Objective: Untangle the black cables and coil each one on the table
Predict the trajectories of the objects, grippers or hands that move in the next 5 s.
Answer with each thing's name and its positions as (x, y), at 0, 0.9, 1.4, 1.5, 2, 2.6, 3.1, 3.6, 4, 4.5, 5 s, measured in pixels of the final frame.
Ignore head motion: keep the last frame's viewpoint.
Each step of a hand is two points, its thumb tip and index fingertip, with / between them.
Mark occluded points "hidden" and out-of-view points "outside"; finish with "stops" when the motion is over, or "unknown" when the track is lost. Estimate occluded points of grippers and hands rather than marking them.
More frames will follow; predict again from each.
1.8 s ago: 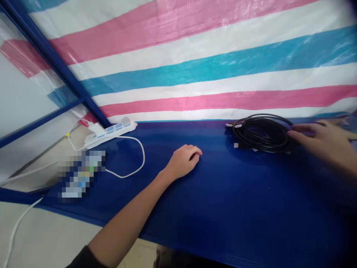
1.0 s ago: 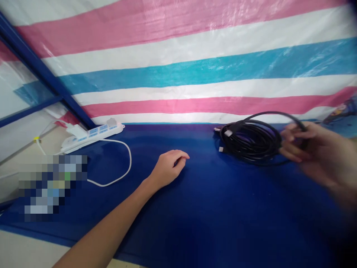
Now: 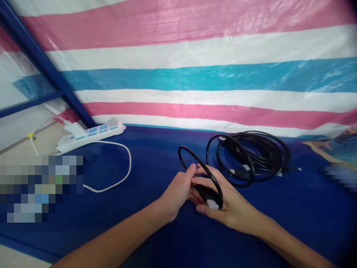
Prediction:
black HDMI cable: (216, 170) (230, 171) (221, 168) (220, 168) (209, 163) (196, 164) (194, 178) (188, 165) (193, 164) (198, 181) (208, 193)
left hand: (196, 163)/(213, 184) (224, 189)/(226, 176) (200, 162)/(200, 163) (211, 180)/(209, 173) (196, 159)/(197, 161) (201, 167)/(202, 168) (203, 167)/(193, 188) (183, 154)/(173, 176) (191, 162)/(191, 183) (212, 188)/(187, 195) (208, 172)/(227, 218)
right hand: (201, 205)/(192, 180) (221, 195)/(219, 198) (218, 180)/(212, 187) (218, 179)/(215, 190) (223, 177)/(216, 165) (214, 177)/(206, 170) (212, 190)/(202, 171) (194, 259)/(184, 195) (209, 189)/(203, 192) (210, 184)/(212, 191) (223, 205)/(215, 205)

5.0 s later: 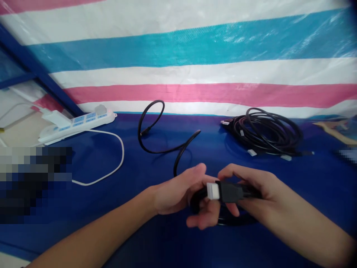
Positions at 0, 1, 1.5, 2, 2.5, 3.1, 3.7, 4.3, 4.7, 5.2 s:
black HDMI cable: (209, 186) (213, 177) (207, 180) (198, 165) (204, 192) (202, 180) (202, 155) (216, 188) (212, 171) (198, 151)
left hand: (210, 162)/(235, 219) (208, 187)/(207, 175) (218, 177)/(216, 167) (206, 173)/(201, 157) (230, 212)/(222, 187) (213, 192)/(213, 167) (208, 176)/(212, 174) (216, 197)/(207, 189) (211, 184)/(207, 185) (180, 154)/(177, 154)
right hand: (227, 199)/(218, 200) (221, 173)/(215, 171) (218, 178)/(208, 175) (209, 170)/(202, 172) (203, 192)/(192, 191) (213, 178)/(206, 182) (216, 168)/(208, 170) (213, 185)/(212, 191) (223, 174)/(223, 172) (228, 181)/(211, 163)

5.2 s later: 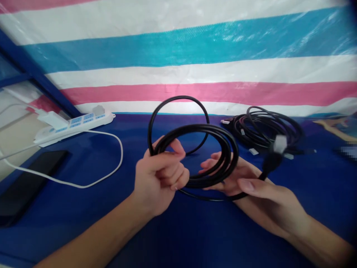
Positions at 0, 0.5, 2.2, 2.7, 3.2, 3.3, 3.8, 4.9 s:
black HDMI cable: (201, 149) (223, 167) (277, 162) (269, 180) (255, 196) (229, 178) (219, 206) (219, 202)
left hand: (181, 152)/(179, 152) (230, 192)/(226, 181) (212, 180)/(221, 182) (254, 246)/(264, 187) outside (252, 229)/(253, 226) (230, 204)/(215, 195) (220, 198)/(211, 193)
right hand: (234, 180)/(214, 161) (229, 167)/(221, 170) (268, 145)/(258, 142) (240, 161)/(268, 186) (223, 168)/(215, 170) (220, 166)/(214, 168) (216, 188)/(223, 200) (215, 182)/(218, 199)

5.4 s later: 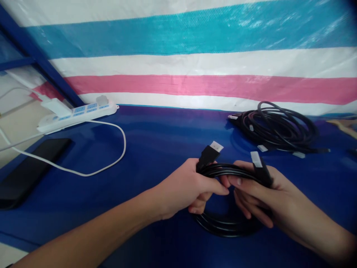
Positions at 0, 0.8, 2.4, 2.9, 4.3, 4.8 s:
black HDMI cable: (231, 194) (208, 155) (241, 229) (223, 202) (271, 239) hidden
left hand: (237, 191)/(224, 186) (195, 147)/(193, 145) (230, 244)/(205, 236) outside/(220, 227) (317, 261)/(260, 253) (273, 201)/(228, 213)
right hand: (228, 174)/(225, 187) (230, 174)/(211, 154) unknown

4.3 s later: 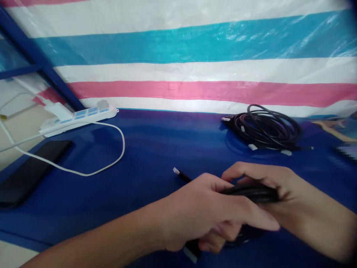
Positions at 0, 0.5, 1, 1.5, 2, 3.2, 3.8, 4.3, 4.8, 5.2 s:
black HDMI cable: (240, 205) (238, 174) (250, 213) (208, 132) (148, 121) (142, 121) stops
black HDMI cable: hidden hidden hidden hidden hidden (270, 124) (285, 119) (334, 112) (232, 139) (229, 138)
left hand: (275, 222)/(235, 221) (243, 177)/(210, 190) (266, 206)/(277, 220) (243, 161)/(212, 170) (154, 134)/(145, 134) (133, 118)/(133, 106) (135, 114)/(135, 107) (215, 138)/(214, 130) (188, 128)/(192, 139) (181, 132)/(193, 133)

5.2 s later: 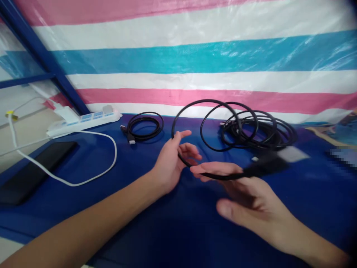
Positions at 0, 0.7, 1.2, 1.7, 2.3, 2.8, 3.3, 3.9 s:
black HDMI cable: (223, 136) (219, 166) (200, 151) (189, 169) (199, 163) (201, 169) (247, 174) (223, 161)
left hand: (182, 133)/(193, 134) (227, 196)/(223, 198) (194, 149)/(198, 154) (223, 196)/(209, 198) (209, 163)/(212, 170) (216, 163)/(198, 186) (201, 136)/(215, 163) (220, 165)/(206, 175)
right hand: (218, 204)/(204, 170) (215, 182)/(205, 181) (229, 150)/(219, 147) (213, 181)/(241, 128) (216, 167)/(218, 179) (217, 179)/(218, 187) (198, 215)/(204, 169) (231, 162)/(245, 183)

